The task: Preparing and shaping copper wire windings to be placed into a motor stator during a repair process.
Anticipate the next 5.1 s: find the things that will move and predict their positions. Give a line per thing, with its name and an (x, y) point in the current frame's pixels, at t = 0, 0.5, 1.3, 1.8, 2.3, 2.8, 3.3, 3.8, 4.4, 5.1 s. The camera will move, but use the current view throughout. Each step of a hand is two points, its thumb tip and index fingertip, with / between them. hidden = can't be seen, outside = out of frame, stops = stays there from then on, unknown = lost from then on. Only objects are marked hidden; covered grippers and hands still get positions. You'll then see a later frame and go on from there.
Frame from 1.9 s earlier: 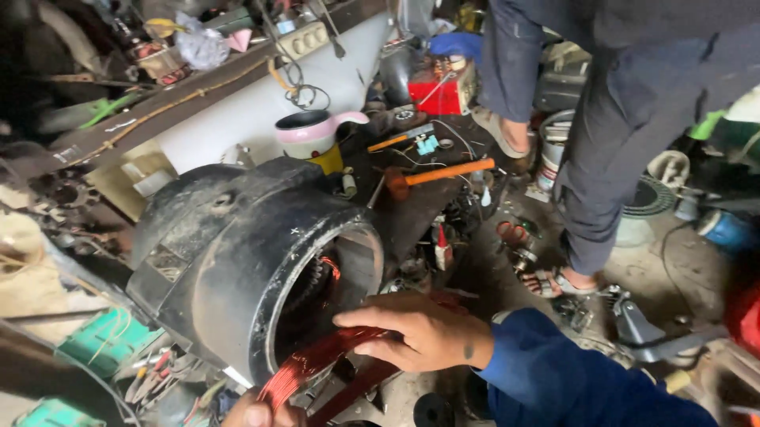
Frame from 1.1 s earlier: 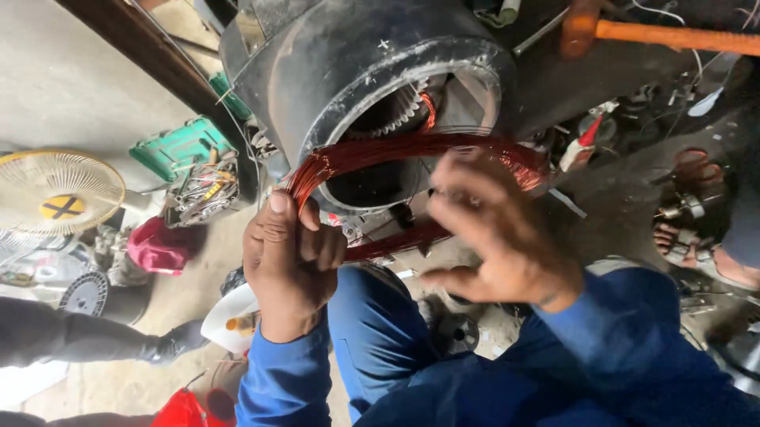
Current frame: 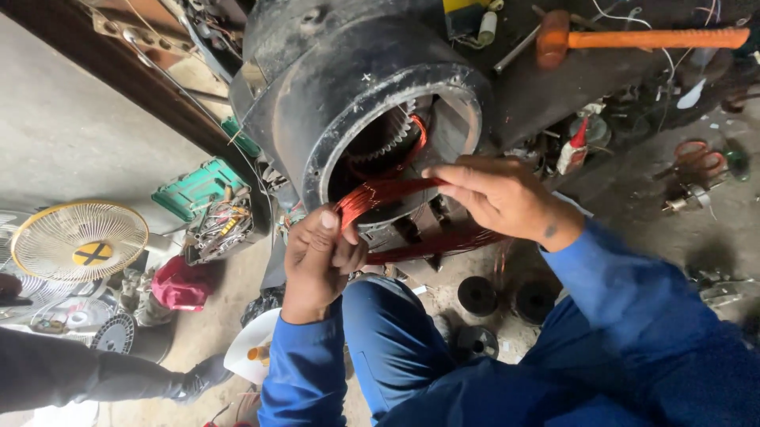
copper wire coil: (404, 187) (431, 215) (421, 200) (454, 137) (444, 149) (398, 156) (452, 192) (469, 240) (495, 170) (502, 91)
left hand: (326, 220)/(358, 244) (385, 216)/(397, 251) (362, 220)/(400, 228) (355, 198)/(390, 208) (321, 195)/(360, 213) (249, 155)/(291, 184) (385, 192)/(401, 237) (333, 226)/(338, 260) (387, 186)/(395, 225) (357, 149)/(389, 193)
right hand: (440, 192)/(421, 174) (468, 207)/(440, 195) (431, 202)/(421, 189) (416, 286)/(417, 247) (413, 260)/(418, 236) (449, 272)/(461, 266) (447, 216)/(472, 165) (587, 282)/(547, 276) (581, 182)/(564, 175) (407, 266)/(414, 226)

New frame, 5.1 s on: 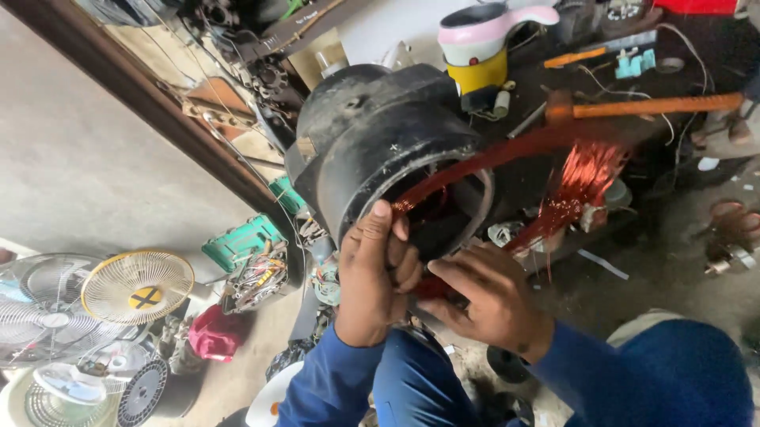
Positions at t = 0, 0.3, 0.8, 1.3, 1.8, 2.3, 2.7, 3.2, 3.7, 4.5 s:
copper wire coil: (493, 158) (507, 171) (450, 168) (467, 176) (472, 226) (477, 231) (482, 244) (469, 274) (495, 251) (472, 228)
left hand: (379, 202)/(404, 237) (394, 220)/(422, 252) (319, 201)/(347, 235) (350, 190)/(372, 224) (417, 232)/(427, 267) (396, 233)/(408, 269) (381, 242)/(394, 276) (361, 270)/(371, 296) (389, 264)/(404, 297) (425, 239)/(441, 273)
right hand: (419, 300)/(426, 266) (427, 285)/(421, 272) (475, 257)/(473, 234) (486, 272)/(491, 261) (489, 227)/(485, 210) (539, 240)/(528, 224) (584, 275)/(567, 262) (622, 309)/(573, 305) (610, 251)/(586, 253) (494, 232)/(481, 209)

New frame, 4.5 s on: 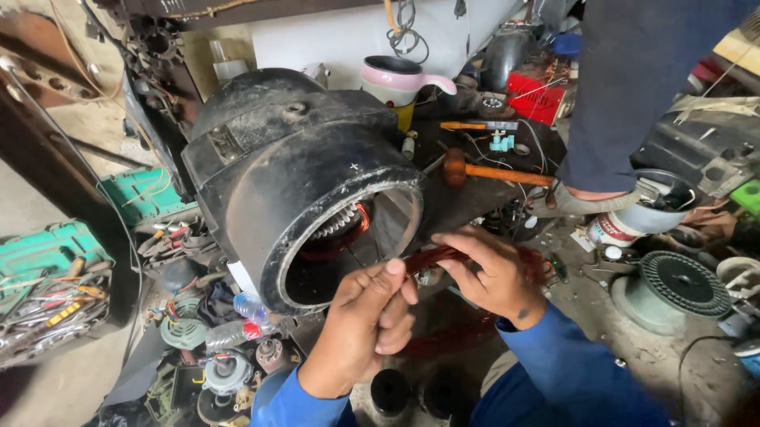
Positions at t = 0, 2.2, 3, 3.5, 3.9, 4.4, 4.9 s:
copper wire coil: (437, 255) hidden (369, 295) (345, 277) (366, 307) (368, 288) (374, 285)
left hand: (398, 263)/(412, 301) (392, 264)/(414, 284) (335, 324)/(370, 323) (269, 293)/(295, 316) (313, 307)/(323, 327) (284, 300)/(292, 324) (277, 289)/(291, 314)
right hand: (446, 262)/(437, 238) (381, 279)/(381, 256) (356, 360)/(371, 280) (393, 274)/(395, 278) (384, 247)/(356, 277) (391, 251)/(367, 255) (440, 307)/(426, 284)

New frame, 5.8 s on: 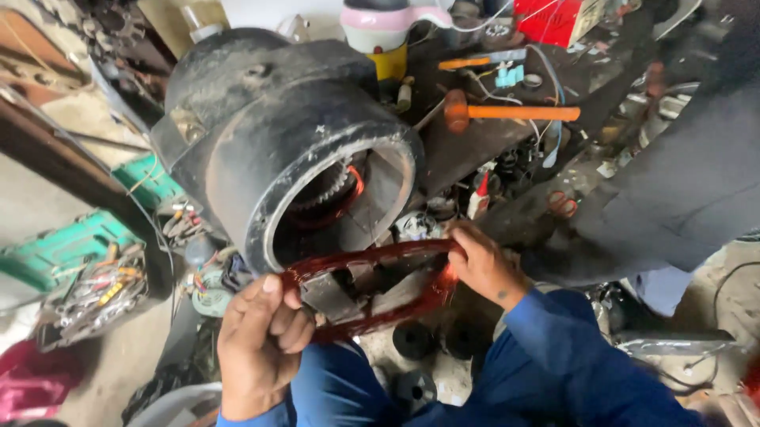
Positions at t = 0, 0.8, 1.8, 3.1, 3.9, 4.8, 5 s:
copper wire coil: (370, 255) (347, 247) (352, 229) (358, 235) (341, 247) (345, 283) (346, 283)
left hand: (271, 282)/(297, 303) (280, 267)/(301, 289) (226, 271)/(259, 298) (268, 250)/(294, 284) (186, 253)/(211, 278) (214, 240)/(248, 254) (220, 238)/(258, 249)
right hand: (458, 249)/(446, 235) (368, 355)/(365, 244) (357, 300)/(344, 287) (402, 253)/(428, 219) (467, 255)/(434, 269) (400, 264)/(393, 255) (412, 278)/(403, 265)

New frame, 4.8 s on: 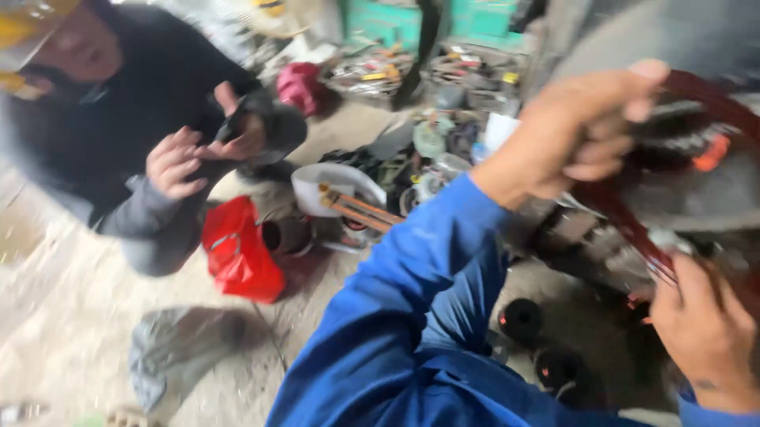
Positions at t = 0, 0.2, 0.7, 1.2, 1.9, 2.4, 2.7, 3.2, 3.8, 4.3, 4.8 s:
copper wire coil: (629, 223) (617, 225) (632, 236) (678, 259) outside (719, 245) (716, 249) (746, 236) (644, 213) (634, 264) (662, 255)
left hand: (649, 74)/(632, 116) (630, 80)/(628, 121) (649, 118)/(658, 146) (712, 201)/(705, 228) (624, 169)/(628, 212) (603, 172)/(592, 209) (612, 174)/(602, 209) (615, 193)/(596, 228) (539, 151)/(527, 185) (596, 215)/(567, 238) (593, 178)/(570, 209)
right hand: (668, 263)/(671, 249) (654, 284)/(657, 266) (671, 292)/(677, 283) (661, 271)/(665, 264) (617, 288)/(651, 268) (624, 323)/(634, 299) (628, 322)/(647, 299) (691, 358)/outside outside outside outside

